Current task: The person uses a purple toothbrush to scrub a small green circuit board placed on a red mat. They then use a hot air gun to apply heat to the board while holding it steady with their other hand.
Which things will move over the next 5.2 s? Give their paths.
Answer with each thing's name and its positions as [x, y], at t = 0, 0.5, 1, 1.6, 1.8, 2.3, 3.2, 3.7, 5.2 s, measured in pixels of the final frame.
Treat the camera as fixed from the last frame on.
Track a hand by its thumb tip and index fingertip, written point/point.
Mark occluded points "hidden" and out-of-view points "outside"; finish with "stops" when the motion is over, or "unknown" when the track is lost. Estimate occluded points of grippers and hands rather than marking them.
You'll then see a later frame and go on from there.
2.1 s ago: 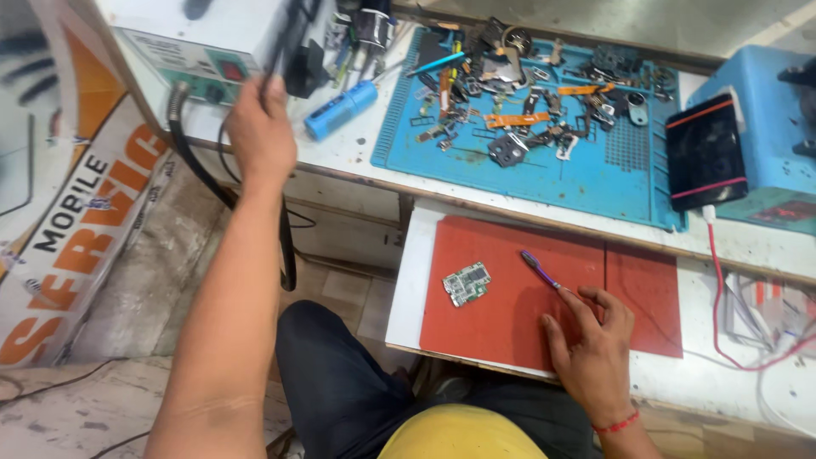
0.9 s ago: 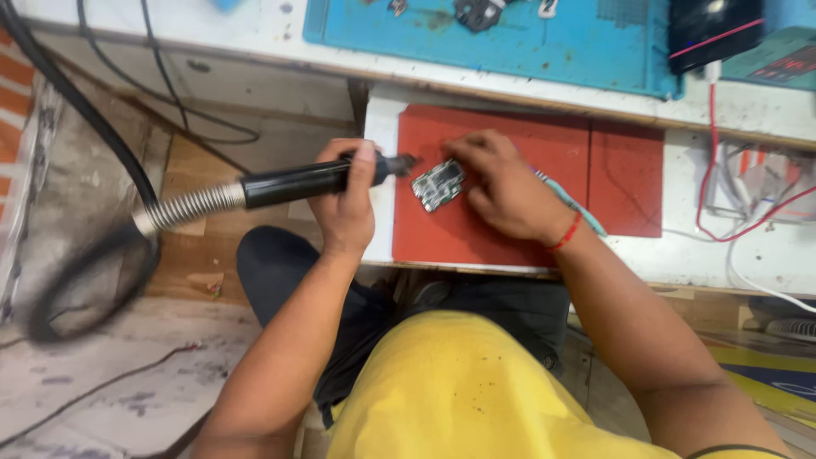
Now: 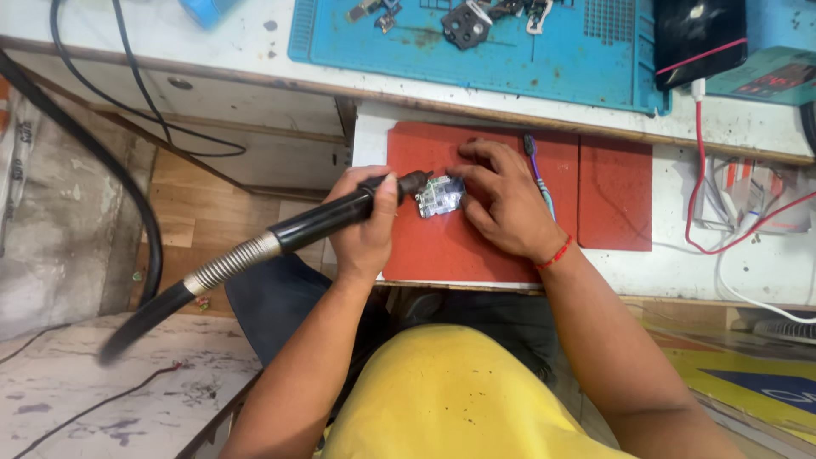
black hot air gun: [316, 224] [319, 211] [335, 226] [323, 220] [323, 230] [334, 240] [327, 248] stops
small green circuit board: [440, 195] [440, 193] [437, 190] [439, 191] [438, 192] [433, 191] [428, 184] [432, 190] [434, 186]
left hand: [399, 186]/[399, 180] [399, 183]/[395, 175] [407, 188]/[403, 180] [406, 187]/[398, 173] [405, 187]/[397, 177] [403, 200]/[396, 190] [407, 201]/[397, 188] [410, 199]/[400, 186] [409, 208]/[399, 191]

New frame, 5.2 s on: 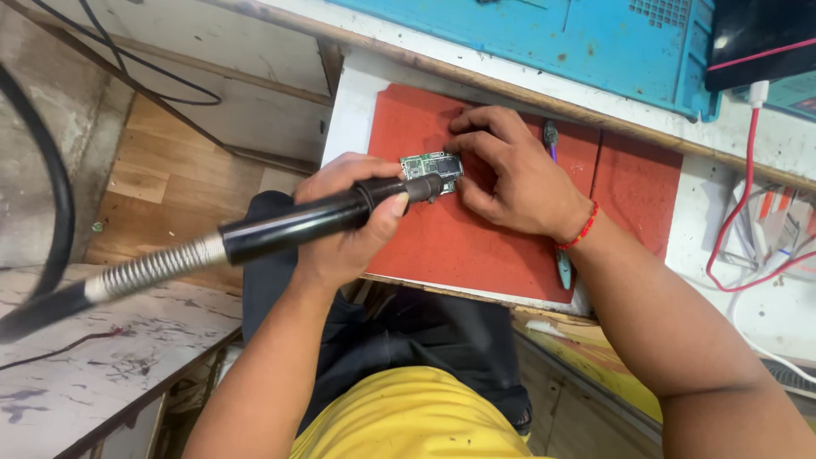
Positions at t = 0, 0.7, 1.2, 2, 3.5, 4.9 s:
black hot air gun: [286, 229] [282, 245] [250, 225] [255, 232] [265, 232] [282, 218]
left hand: [392, 192]/[383, 171] [394, 196]/[383, 175] [374, 194]/[368, 177] [378, 187]/[363, 164] [383, 189]/[368, 164] [395, 186]/[381, 163]
right hand: [465, 188]/[452, 151] [460, 190]/[448, 153] [462, 187]/[452, 149] [460, 175]/[452, 137] [464, 186]/[455, 149] [488, 226]/[493, 192]

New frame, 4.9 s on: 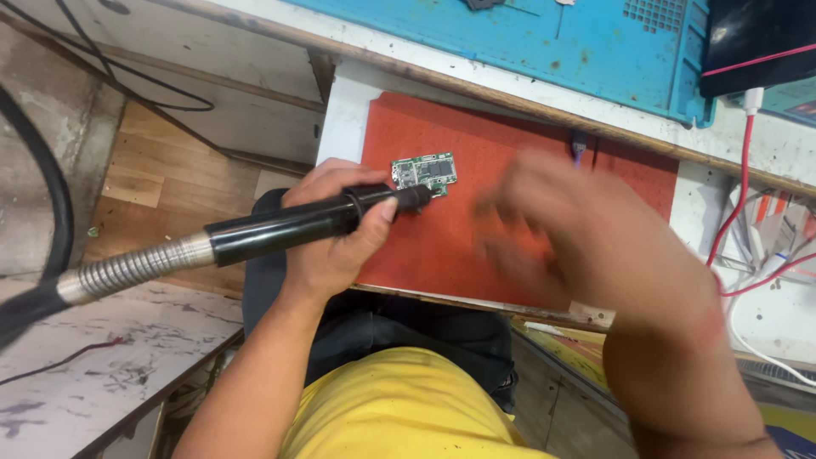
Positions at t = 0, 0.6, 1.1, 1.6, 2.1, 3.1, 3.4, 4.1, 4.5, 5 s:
black hot air gun: [270, 232] [259, 242] [259, 239] [269, 248] [277, 255] [262, 253] [263, 247] [282, 252] [269, 249] [263, 241]
left hand: [384, 200]/[371, 177] [382, 199]/[364, 173] [380, 200]/[365, 174] [384, 202]/[361, 175] [389, 206]/[366, 181] [377, 196]/[354, 176] [383, 204]/[363, 180] [396, 209]/[373, 183] [382, 200]/[359, 175] [383, 195]/[361, 171]
right hand: [476, 244]/[482, 211] [459, 193]/[442, 154] [456, 197]/[440, 158] [451, 193]/[442, 151] stops

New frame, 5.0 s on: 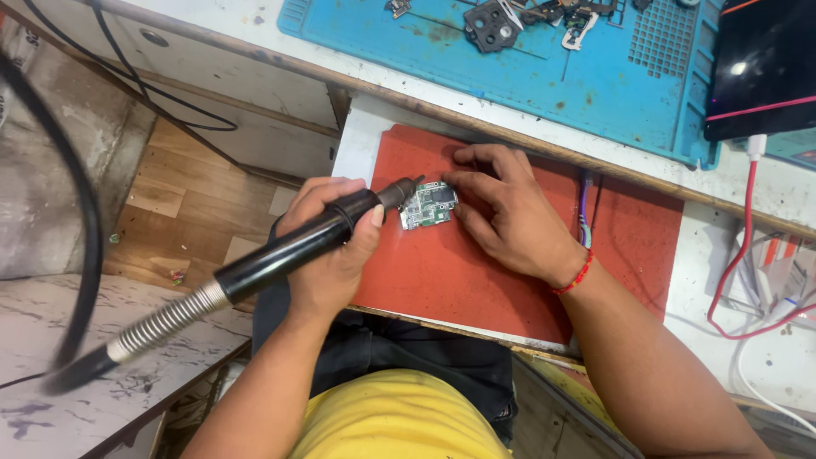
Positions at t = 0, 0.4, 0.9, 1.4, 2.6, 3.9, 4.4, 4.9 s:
black hot air gun: [273, 260] [276, 277] [257, 247] [276, 273] [276, 267] [288, 275] [281, 279] [271, 263]
left hand: [390, 219]/[369, 194] [394, 232]/[373, 205] [383, 225]/[367, 204] [396, 234]/[378, 205] [397, 227]/[376, 198] [404, 237]/[384, 206] [398, 234]/[376, 199] [389, 218]/[367, 190]

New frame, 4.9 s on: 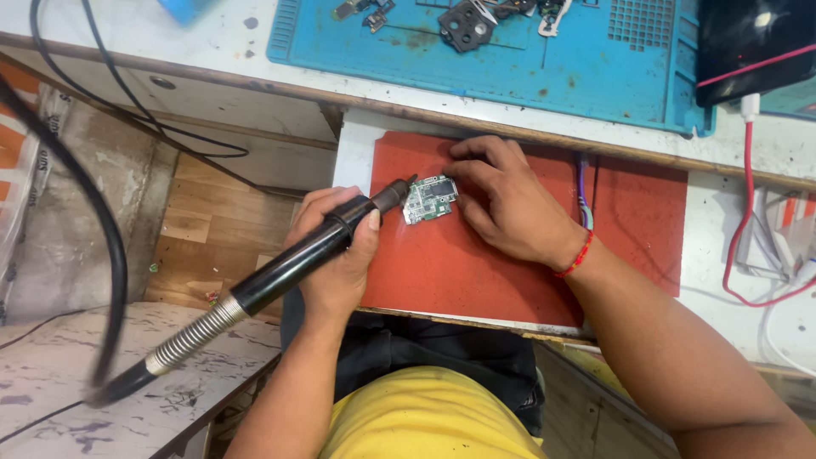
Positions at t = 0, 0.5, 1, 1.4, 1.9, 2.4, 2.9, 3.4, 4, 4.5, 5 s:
black hot air gun: [281, 274] [281, 270] [292, 276] [284, 278] [280, 275] [275, 277] [271, 316] [265, 309] [273, 299] [278, 304] [281, 305]
left hand: [387, 221]/[364, 196] [387, 215]/[363, 192] [395, 224]/[371, 197] [388, 222]/[363, 201] [384, 224]/[365, 201] [383, 243]/[367, 217] [389, 264]/[365, 233] [377, 251]/[353, 227] [383, 257]/[364, 229] [391, 263]/[372, 232] [394, 256]/[372, 225]
right hand: [463, 200]/[444, 167] [464, 204]/[443, 170] [461, 208]/[443, 175] [460, 203]/[455, 170] [470, 207]/[440, 159] [467, 225]/[448, 181] [466, 224]/[448, 179] [468, 224]/[447, 183] [465, 228]/[443, 185] [462, 230]/[443, 187] [457, 225]/[439, 179]

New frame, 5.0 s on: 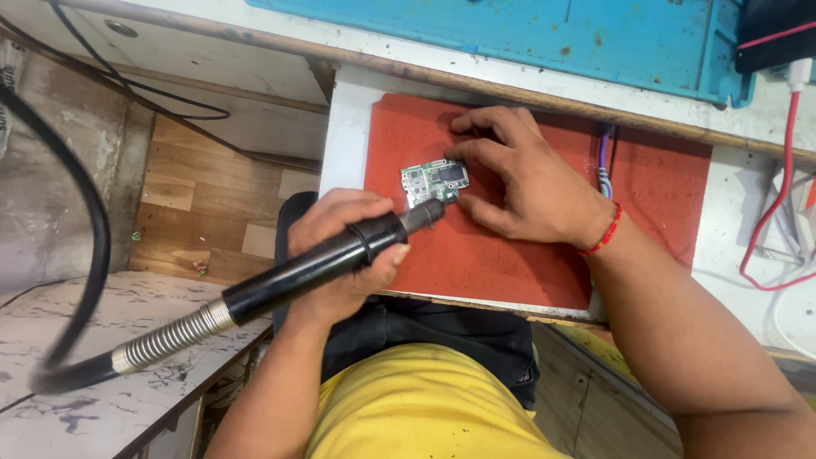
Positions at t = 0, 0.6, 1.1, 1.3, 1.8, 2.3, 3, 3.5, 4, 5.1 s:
black hot air gun: [281, 283] [271, 271] [270, 270] [278, 274] [278, 269] [292, 279] [286, 284] [282, 278] [267, 276] [277, 280]
left hand: [403, 234]/[379, 200] [392, 223]/[365, 190] [391, 224]/[367, 192] [397, 222]/[368, 192] [398, 228]/[379, 195] [412, 234]/[383, 197] [399, 239]/[376, 203] [402, 237]/[378, 202] [387, 223]/[363, 198] [394, 239]/[372, 205]
right hand: [467, 202]/[451, 152] [474, 194]/[455, 157] [470, 193]/[456, 157] [472, 193]/[452, 156] [472, 194]/[454, 160] [473, 195]/[454, 158] [464, 199]/[458, 161] [479, 188]/[445, 150] [477, 189]/[447, 151] [470, 203]/[458, 152]

